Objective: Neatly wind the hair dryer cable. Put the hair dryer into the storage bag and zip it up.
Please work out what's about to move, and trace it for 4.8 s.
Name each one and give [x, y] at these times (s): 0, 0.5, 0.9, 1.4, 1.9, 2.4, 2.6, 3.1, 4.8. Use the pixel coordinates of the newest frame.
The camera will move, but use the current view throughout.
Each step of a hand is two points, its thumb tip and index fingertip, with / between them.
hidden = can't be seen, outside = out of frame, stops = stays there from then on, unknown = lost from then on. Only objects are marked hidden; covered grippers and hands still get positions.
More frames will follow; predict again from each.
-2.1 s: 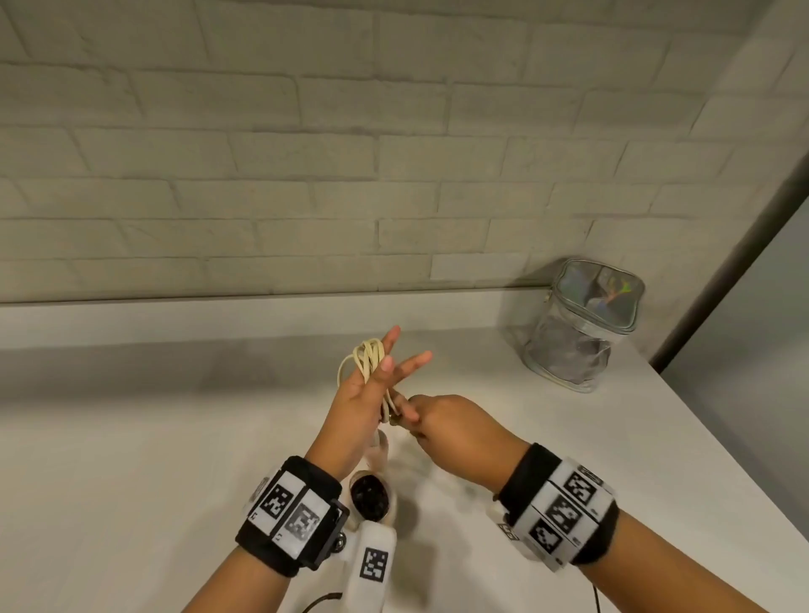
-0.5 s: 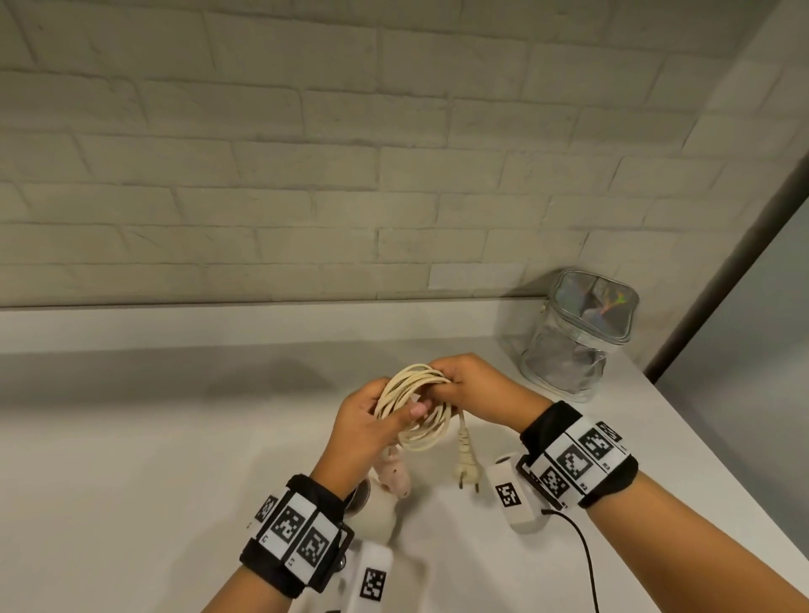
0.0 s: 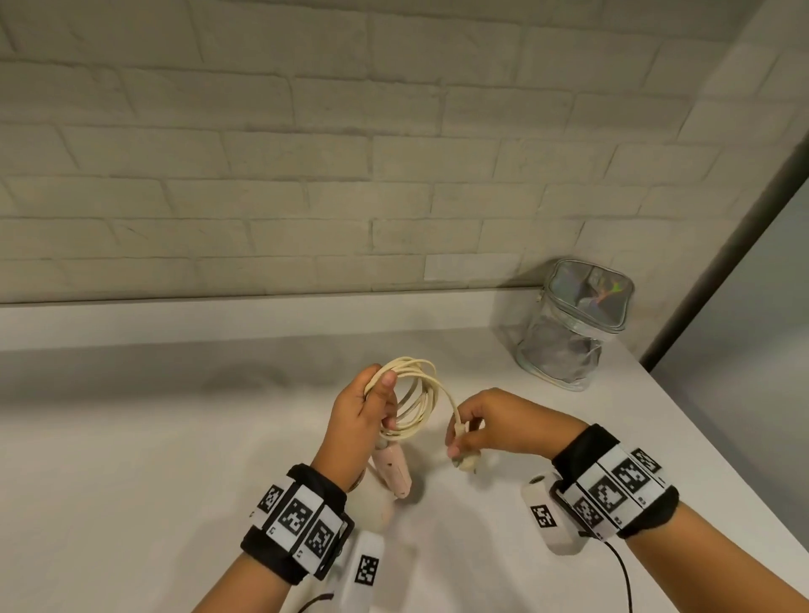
pink and white hair dryer with cream cord: [389, 478] [394, 485] [389, 479] [385, 475] [397, 478] [398, 481] [396, 481] [390, 480] [530, 485]
left hand: [392, 365]/[402, 390] [409, 376]/[416, 403] [396, 369]/[404, 393] [395, 371]/[389, 382] [407, 377]/[418, 383] [416, 377]/[422, 384] [413, 379]/[417, 388] [405, 370]/[410, 380] unknown
right hand: [446, 451]/[445, 445] [439, 364]/[429, 368] [423, 379]/[396, 380] [449, 421]/[434, 403] [496, 349]/[488, 349] [447, 368]/[433, 365] [450, 364]/[431, 369] [419, 417]/[414, 374] unknown

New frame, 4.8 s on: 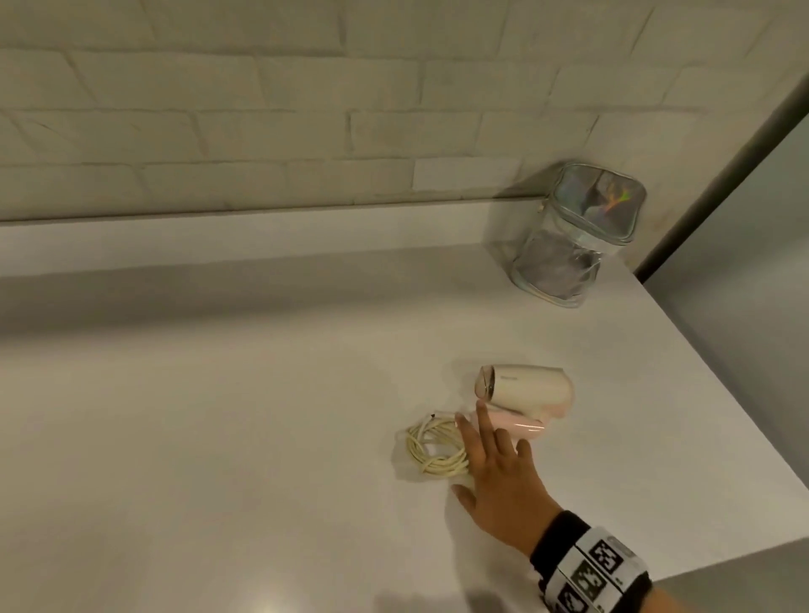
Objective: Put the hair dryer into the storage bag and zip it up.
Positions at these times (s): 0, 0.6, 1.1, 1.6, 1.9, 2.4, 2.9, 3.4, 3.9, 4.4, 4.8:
pink and white hair dryer with cream cord: [521, 399] [521, 399] [521, 399] [521, 399] [521, 399] [523, 401] [538, 403] [562, 291] [366, 341] [371, 375] [415, 416]
clear storage bag with holographic lid: [576, 234] hidden hidden hidden [364, 341] [369, 346] [369, 357] [382, 360] [383, 368] [396, 366] [397, 371]

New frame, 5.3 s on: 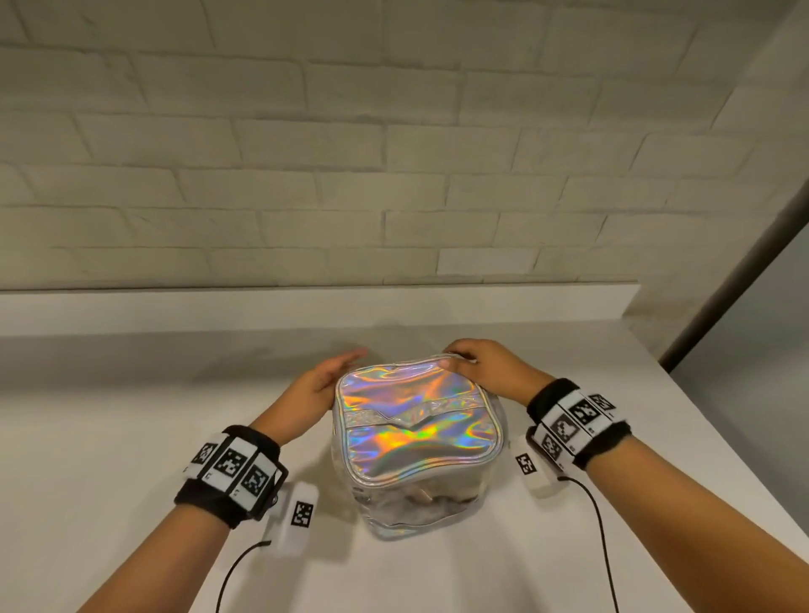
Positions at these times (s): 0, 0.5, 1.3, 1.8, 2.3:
clear storage bag with holographic lid: [418, 445] [419, 443] [423, 444] [436, 451] [434, 444]
left hand: [347, 381]/[371, 351] [322, 436]/[327, 443] [414, 438]/[414, 372] [403, 374]/[410, 379] [434, 402]/[430, 373]
right hand: [441, 361]/[441, 365] [445, 353]/[462, 365] [467, 349]/[462, 352] [522, 403]/[518, 411] [512, 381]/[510, 383]

